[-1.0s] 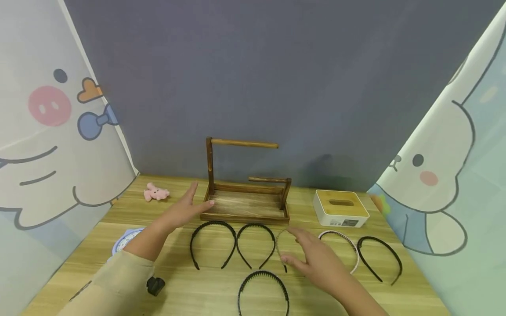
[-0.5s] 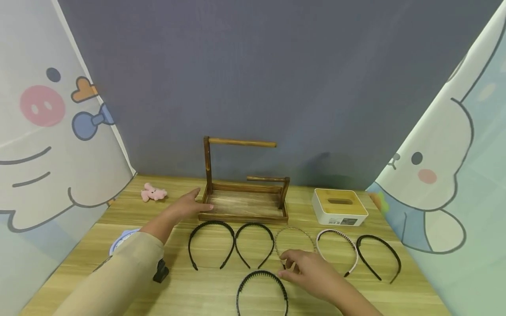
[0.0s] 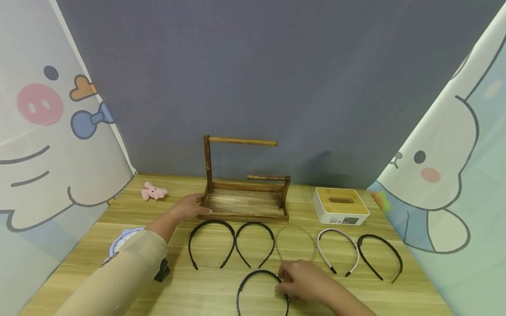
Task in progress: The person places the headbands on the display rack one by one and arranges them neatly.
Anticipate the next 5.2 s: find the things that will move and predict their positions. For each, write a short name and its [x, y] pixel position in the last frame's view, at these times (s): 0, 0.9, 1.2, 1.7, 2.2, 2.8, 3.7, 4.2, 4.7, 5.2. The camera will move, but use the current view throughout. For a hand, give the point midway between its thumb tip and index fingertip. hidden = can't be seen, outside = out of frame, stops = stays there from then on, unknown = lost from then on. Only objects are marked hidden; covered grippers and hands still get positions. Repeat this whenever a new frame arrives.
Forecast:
blue beaded toothed headband: [263, 294] [270, 295] [274, 296] [278, 292] [285, 242] [295, 185] [280, 148] [262, 151] [245, 153] [232, 152]
right hand: [276, 293] [279, 285] [283, 286] [292, 287] [303, 245] [307, 192] [285, 150] [264, 154] [245, 156] [231, 156]

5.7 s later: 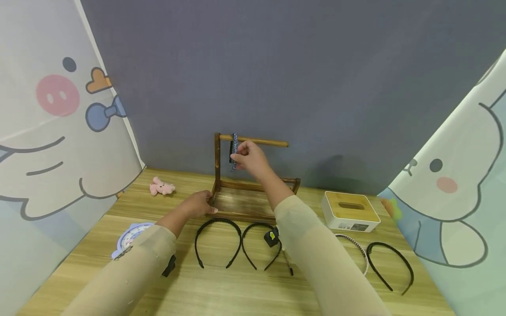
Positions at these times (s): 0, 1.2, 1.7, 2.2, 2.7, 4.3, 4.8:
right hand: [231, 153] [228, 153] [253, 160] [285, 181] [322, 200] unknown

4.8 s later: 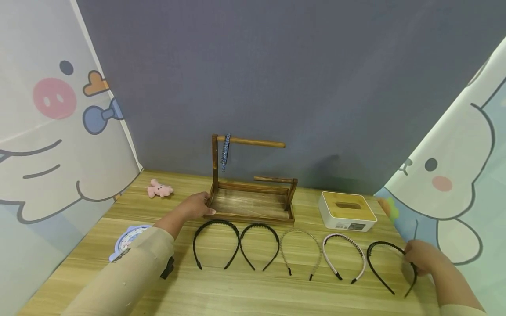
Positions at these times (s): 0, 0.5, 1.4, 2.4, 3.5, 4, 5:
black toothed headband: hidden [400, 261] [390, 212] [338, 159] [288, 152] [272, 153] [245, 153]

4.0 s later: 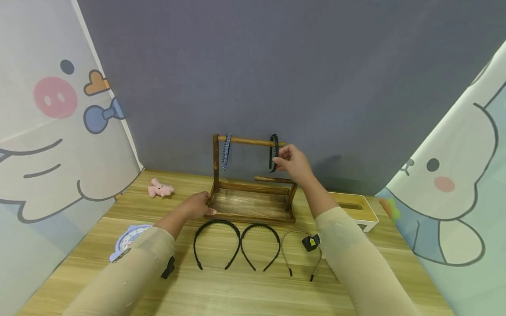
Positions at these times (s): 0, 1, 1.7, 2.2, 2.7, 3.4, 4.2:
black toothed headband: [274, 153] [246, 153] stops
right hand: [276, 157] [245, 156] [246, 158] [272, 156] [296, 168] [336, 198] [366, 242]

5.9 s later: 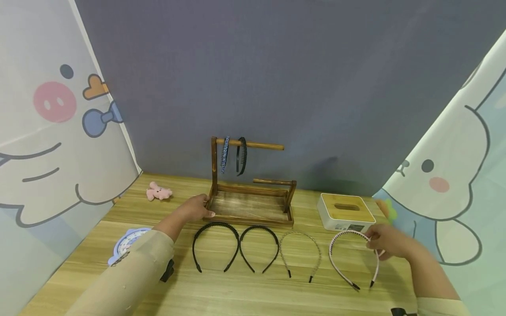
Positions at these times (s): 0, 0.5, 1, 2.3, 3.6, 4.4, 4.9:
pale pink headband: [354, 256] [352, 245] [334, 217] [301, 154] [258, 157] stops
right hand: [371, 247] [366, 245] [358, 217] [311, 156] [260, 159] [258, 159] [278, 158]

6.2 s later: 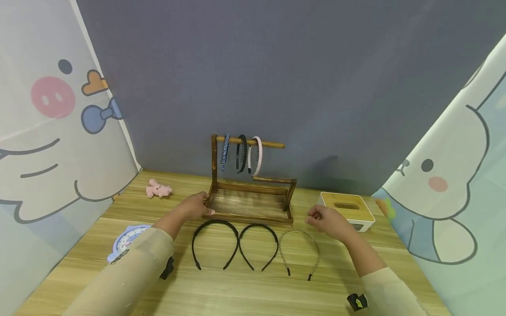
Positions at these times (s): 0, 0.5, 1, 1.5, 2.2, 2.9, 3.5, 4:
thin gold headband: [300, 253] [299, 253] [305, 260] [306, 258] [304, 248] [302, 199] [302, 154] [283, 150]
right hand: [308, 222] [314, 246] [319, 248] [317, 241] [317, 233] [317, 194] [313, 151] [293, 147]

